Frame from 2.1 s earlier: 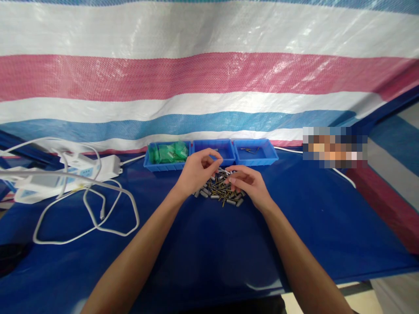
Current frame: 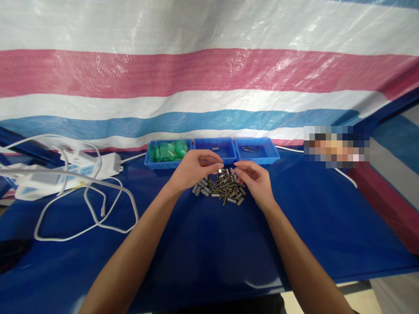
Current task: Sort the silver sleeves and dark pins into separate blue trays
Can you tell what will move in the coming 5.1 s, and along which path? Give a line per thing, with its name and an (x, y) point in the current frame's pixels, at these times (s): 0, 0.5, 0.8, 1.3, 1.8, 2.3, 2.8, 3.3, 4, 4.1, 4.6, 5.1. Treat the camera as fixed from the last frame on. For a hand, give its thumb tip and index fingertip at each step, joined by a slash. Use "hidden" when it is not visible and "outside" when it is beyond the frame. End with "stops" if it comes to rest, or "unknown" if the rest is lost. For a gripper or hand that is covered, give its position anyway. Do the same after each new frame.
silver sleeve: (221, 167) (226, 166) (228, 172) (228, 157) (219, 148) stops
dark metal pin: hidden hidden hidden hidden hidden (216, 168) (227, 170) hidden hidden hidden hidden hidden
left hand: (225, 167)/(223, 165) (231, 163)/(222, 168) (235, 168)/(225, 172) (211, 175)/(219, 175) (213, 173)/(214, 178) (212, 171)/(216, 172) (220, 173)/(224, 172) (211, 174)/(216, 173) (210, 172)/(215, 172) (209, 172)/(214, 173) (227, 166)/(225, 168) (229, 164)/(224, 174)
right hand: (235, 169)/(235, 165) (230, 175)/(230, 167) (230, 173)/(230, 169) (233, 168)/(235, 157) (238, 167)/(237, 160) (237, 167)/(236, 164) (230, 173)/(231, 170) (247, 162)/(249, 156) (243, 164)/(240, 162) (243, 164)/(241, 162) (236, 170)/(234, 164) (233, 171)/(231, 169)

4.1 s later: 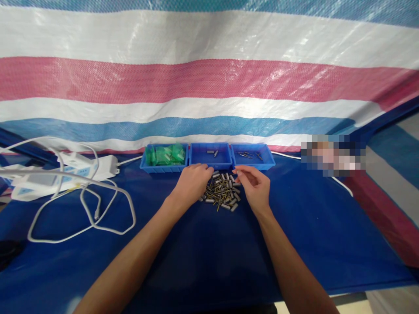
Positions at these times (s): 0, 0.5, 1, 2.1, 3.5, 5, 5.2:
left hand: (204, 177)/(209, 178) (221, 173)/(218, 175) (223, 171)/(218, 180) (206, 175)/(212, 177) (203, 182)/(210, 179) (220, 174)/(221, 164) (220, 171)/(220, 164)
right hand: (238, 171)/(236, 168) (230, 177)/(228, 170) (227, 178)/(226, 175) (241, 169)/(242, 166) (242, 169)/(245, 161) (228, 178)/(228, 172) (224, 182)/(225, 173)

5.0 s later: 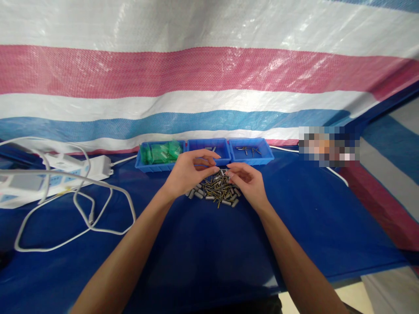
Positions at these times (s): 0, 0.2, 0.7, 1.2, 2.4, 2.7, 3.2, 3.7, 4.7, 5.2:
dark metal pin: hidden hidden hidden hidden (216, 164) (223, 171) (224, 172) hidden hidden hidden
left hand: (220, 170)/(220, 160) (220, 167)/(220, 160) (216, 172)/(218, 171) (203, 178)/(209, 179) (215, 162)/(217, 163) (222, 172)/(221, 165) (220, 176)/(223, 170) (206, 181)/(213, 182) (206, 179)/(211, 184) (210, 172)/(215, 171)
right hand: (228, 174)/(227, 168) (225, 178)/(225, 169) (228, 173)/(229, 170) (236, 167)/(239, 158) (229, 172)/(227, 168) (225, 176)/(225, 166) (228, 173)/(228, 169) (244, 164)/(246, 155) (238, 166)/(238, 161) (231, 169)/(231, 167)

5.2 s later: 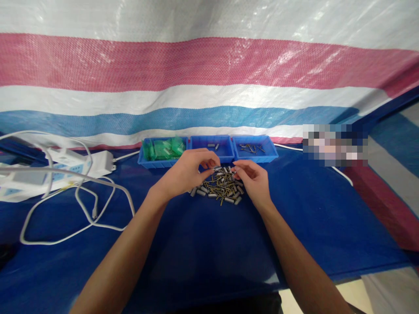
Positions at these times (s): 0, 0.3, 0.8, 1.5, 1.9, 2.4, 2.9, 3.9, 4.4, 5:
dark metal pin: (216, 168) (222, 170) (226, 170) (232, 163) hidden hidden hidden hidden hidden hidden
dark metal pin: hidden hidden hidden hidden hidden (217, 166) (223, 167) (225, 170) hidden hidden
left hand: (213, 170)/(219, 168) (220, 169)/(225, 166) (223, 173)/(224, 166) (215, 182)/(219, 174) (207, 182)/(214, 182) (208, 176)/(213, 177) (220, 169)/(224, 165) (218, 173)/(220, 172) (200, 181)/(210, 181) (204, 176)/(211, 177)
right hand: (235, 167)/(234, 165) (227, 177)/(228, 166) (229, 175)/(229, 169) (238, 166)/(239, 162) (247, 161)/(249, 153) (240, 164)/(240, 160) (230, 173)/(230, 165) (229, 172)/(229, 169) (243, 161)/(244, 156) (243, 162)/(242, 159)

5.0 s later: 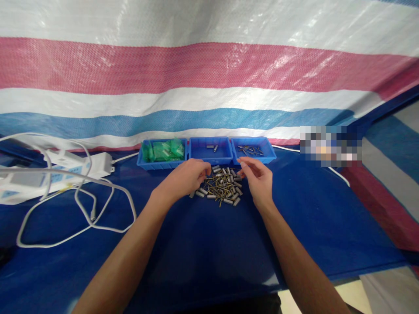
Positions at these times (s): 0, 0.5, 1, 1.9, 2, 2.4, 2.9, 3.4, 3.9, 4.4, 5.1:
dark metal pin: hidden hidden hidden hidden hidden hidden hidden hidden (223, 169) (226, 172) (240, 159)
left hand: (203, 177)/(210, 178) (203, 179)/(210, 180) (204, 177)/(210, 179) (219, 171)/(219, 170) (219, 170)/(220, 171) (221, 172)/(222, 173) (210, 186)/(211, 183) (208, 183)/(212, 183) (222, 173)/(222, 172) (226, 168)/(221, 174) (213, 180)/(214, 180)
right hand: (242, 163)/(240, 160) (241, 164)/(238, 161) (240, 164)/(237, 162) (225, 179)/(226, 166) (226, 179)/(226, 167) (227, 178)/(227, 171) (249, 161)/(251, 155) (244, 163)/(244, 159) (232, 172)/(231, 166) (228, 178)/(229, 169) (244, 162)/(245, 160)

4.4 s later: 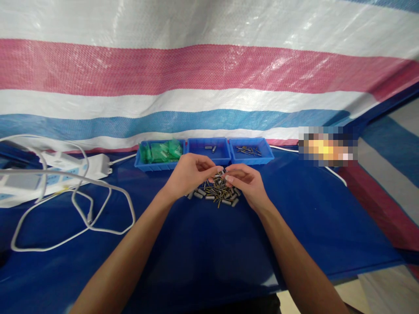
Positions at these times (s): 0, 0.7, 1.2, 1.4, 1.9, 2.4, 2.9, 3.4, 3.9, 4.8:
dark metal pin: (224, 173) (238, 160) hidden hidden hidden hidden hidden hidden hidden hidden
dark metal pin: hidden hidden hidden (214, 171) (224, 170) (223, 171) (226, 174) hidden hidden hidden
left hand: (224, 169)/(219, 174) (212, 181)/(212, 181) (205, 183)/(211, 181) (209, 181)/(216, 176) (223, 171)/(219, 172) (227, 167)/(215, 174) (228, 177)/(225, 174) (205, 176)/(208, 175) (206, 176)/(210, 173) (224, 164)/(218, 170)
right hand: (226, 178)/(227, 170) (242, 162)/(243, 160) (241, 163)/(242, 160) (240, 164)/(240, 161) (228, 176)/(227, 167) (226, 178)/(226, 172) (229, 174)/(229, 170) (239, 164)/(242, 157) (237, 166)/(239, 160) (225, 176)/(224, 171)

